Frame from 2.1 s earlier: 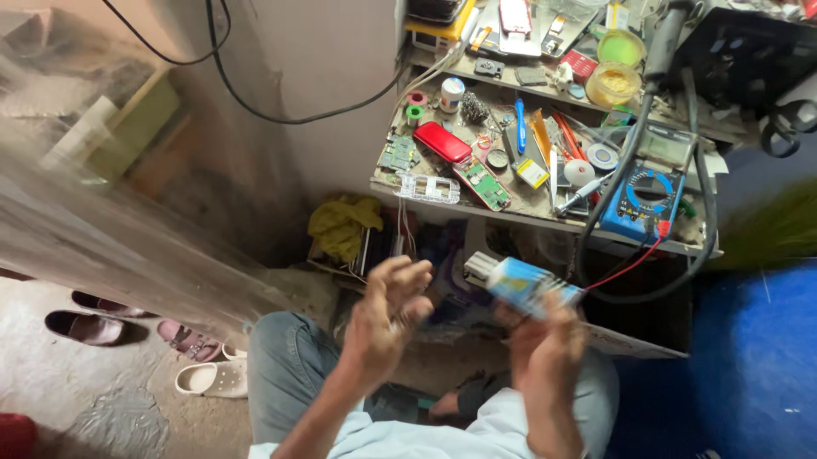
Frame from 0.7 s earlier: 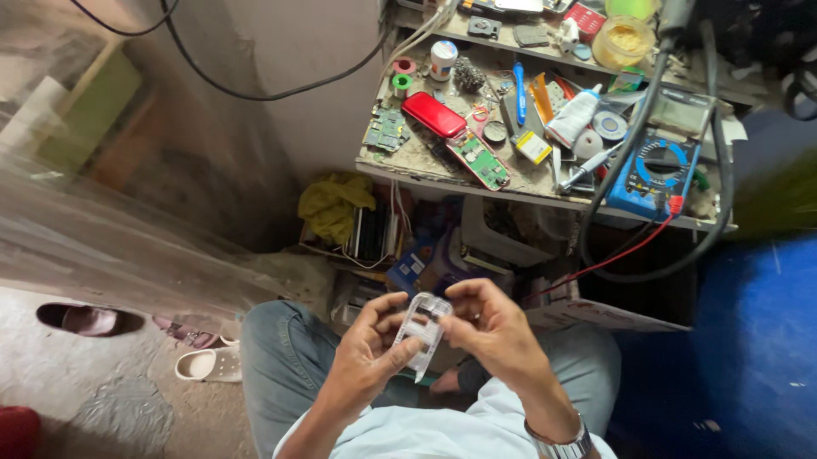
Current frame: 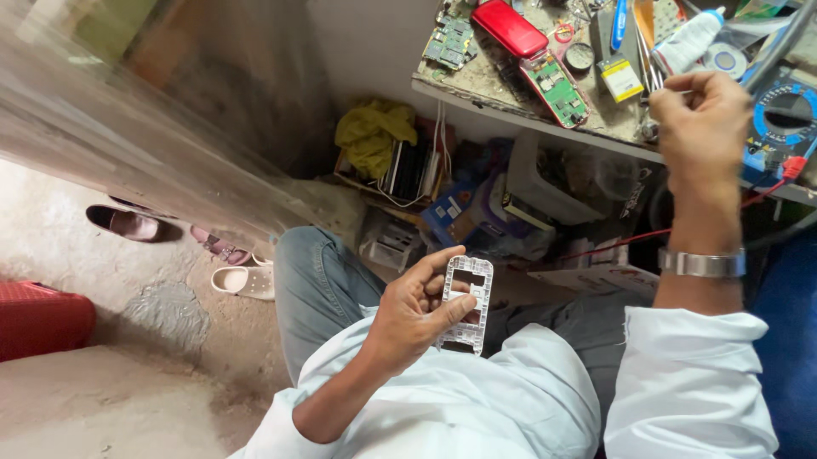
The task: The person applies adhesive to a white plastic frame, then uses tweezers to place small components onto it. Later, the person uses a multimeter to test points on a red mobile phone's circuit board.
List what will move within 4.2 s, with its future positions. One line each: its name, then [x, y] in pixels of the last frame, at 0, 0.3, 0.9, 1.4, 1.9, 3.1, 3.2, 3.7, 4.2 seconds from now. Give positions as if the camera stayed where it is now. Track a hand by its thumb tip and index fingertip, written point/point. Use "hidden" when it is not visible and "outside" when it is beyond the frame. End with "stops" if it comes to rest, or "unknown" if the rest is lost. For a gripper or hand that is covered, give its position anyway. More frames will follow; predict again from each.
white plastic phone frame: [465, 303] [482, 285] [501, 286] [503, 296] [487, 317] [484, 323] [483, 322] [481, 325] [478, 331]
metal tweezers: [648, 66] [679, 65] [725, 77] [605, 252] [546, 312] [541, 323] [539, 322] [534, 324] [533, 332]
left hand: [470, 302]/[464, 250] [480, 290]/[473, 242] [497, 277]/[494, 241] [494, 285]/[497, 256] [473, 299]/[481, 284] [473, 306]/[478, 289] [471, 304]/[476, 287] [470, 308]/[474, 290] [468, 314]/[474, 295]
right hand: [660, 95]/[668, 86] [715, 75]/[704, 68] [763, 108]/[720, 69] [554, 265]/[549, 256] [501, 307]/[510, 295] [496, 311]/[503, 304] [494, 309]/[502, 301] [487, 311]/[496, 304] [489, 317]/[495, 310]

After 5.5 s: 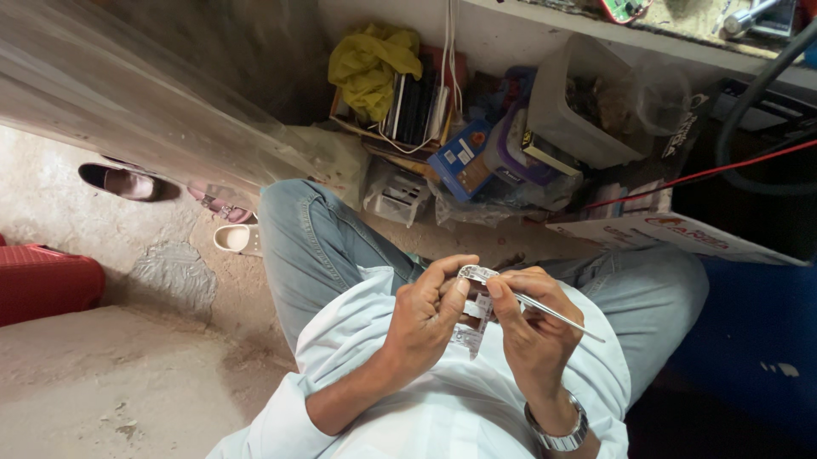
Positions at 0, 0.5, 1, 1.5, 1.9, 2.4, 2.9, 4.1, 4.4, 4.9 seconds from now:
metal tweezers: [545, 310] [544, 306] [539, 315] [538, 319] [540, 326] [546, 322] [543, 315] [556, 322] stops
right hand: [495, 285]/[500, 278] [494, 281]/[501, 276] [487, 289]/[494, 281] [487, 293]/[493, 287] [489, 298]/[495, 292] [493, 296]/[499, 290] [491, 292]/[496, 286] [503, 301]/[507, 296] [497, 299]/[501, 294] [495, 299]/[500, 290]

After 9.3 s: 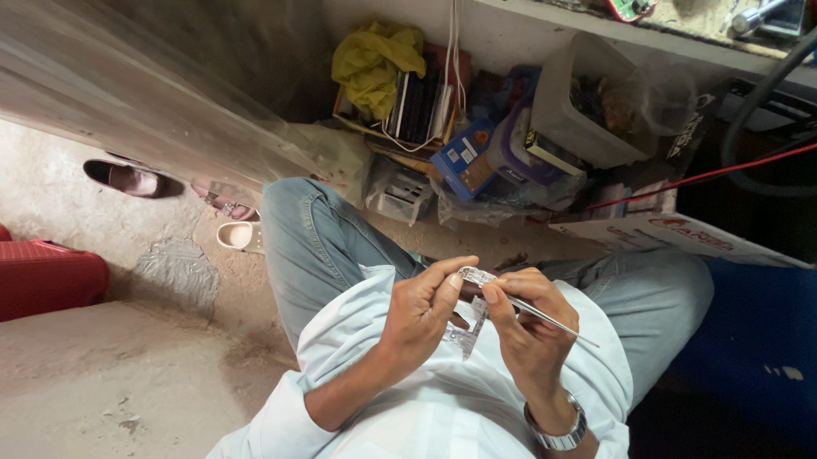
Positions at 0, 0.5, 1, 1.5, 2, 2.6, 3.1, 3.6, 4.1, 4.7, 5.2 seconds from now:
white plastic phone frame: [468, 311] [460, 314] [474, 309] [478, 316] [481, 316] stops
metal tweezers: [540, 315] [521, 310] [532, 296] [536, 303] [531, 305] [542, 306] [540, 312] [538, 315] [540, 311] [538, 307] [546, 298]
left hand: [458, 278]/[473, 261] [457, 277]/[469, 271] [465, 279]/[474, 263] [463, 282]/[476, 275] [473, 281]/[479, 278] [471, 281]/[485, 276] [474, 287]/[486, 281] [482, 286]/[486, 285] [479, 284]/[486, 281] [477, 277]/[488, 274] [475, 288]/[482, 268]
right hand: [489, 288]/[496, 283] [480, 288]/[488, 284] [497, 282]/[507, 261] [500, 286]/[511, 266] [499, 282]/[511, 267] [508, 281]/[521, 269] [508, 284]/[521, 276] [505, 289]/[519, 279] [506, 286]/[519, 274] [506, 282]/[519, 270] [517, 283]/[526, 261]

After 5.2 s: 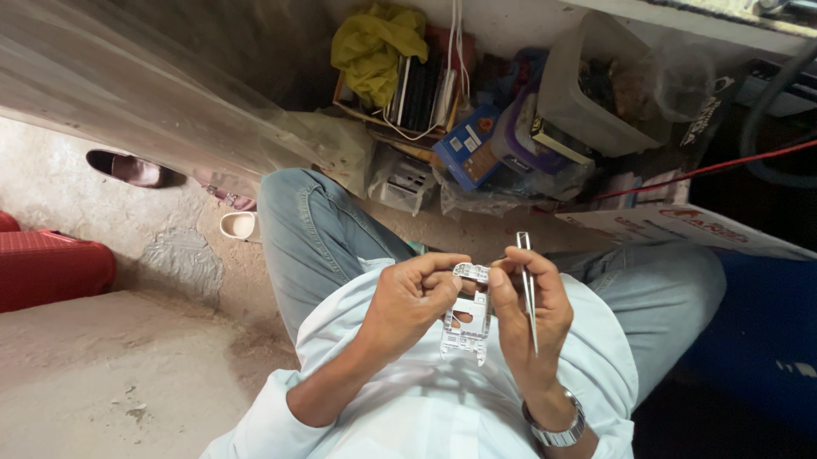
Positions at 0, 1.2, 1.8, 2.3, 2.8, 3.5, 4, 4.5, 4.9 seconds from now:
white plastic phone frame: [467, 312] [459, 313] [462, 314] [459, 314] [460, 318] [459, 320] [457, 319] [454, 318] [450, 324]
metal tweezers: [529, 292] [519, 299] stops
left hand: [458, 282]/[467, 261] [451, 272]/[466, 273] [448, 274]/[466, 273] [438, 267]/[461, 266] [430, 267]/[440, 259] [444, 284]/[458, 275] stops
right hand: [500, 276]/[510, 254] [484, 280]/[497, 259] [486, 278]/[497, 259] [483, 280]/[496, 262] [483, 284]/[493, 262] [484, 286]/[495, 263] [482, 287]/[495, 263] [480, 288]/[494, 264] [478, 291]/[489, 267]

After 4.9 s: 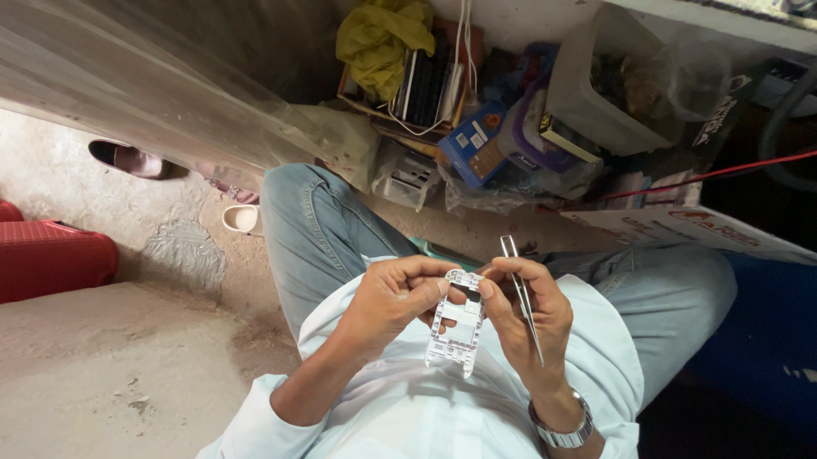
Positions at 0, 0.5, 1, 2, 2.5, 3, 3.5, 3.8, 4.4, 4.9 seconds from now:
metal tweezers: [522, 298] [520, 302] [520, 305] [509, 306] [500, 308] [500, 308] [502, 308] [501, 311] [494, 313] [494, 315]
left hand: [443, 283]/[461, 273] [441, 286]/[458, 277] [443, 293]/[459, 278] [438, 285]/[451, 277] [438, 281]/[448, 277] stops
right hand: [485, 288]/[496, 264] [483, 292]/[493, 267] [481, 293]/[491, 270] [472, 286]/[485, 270] [465, 288]/[480, 274] [466, 290]/[480, 275] [467, 289]/[482, 273] [465, 291]/[480, 277] [461, 292]/[476, 278] [464, 299]/[476, 279]

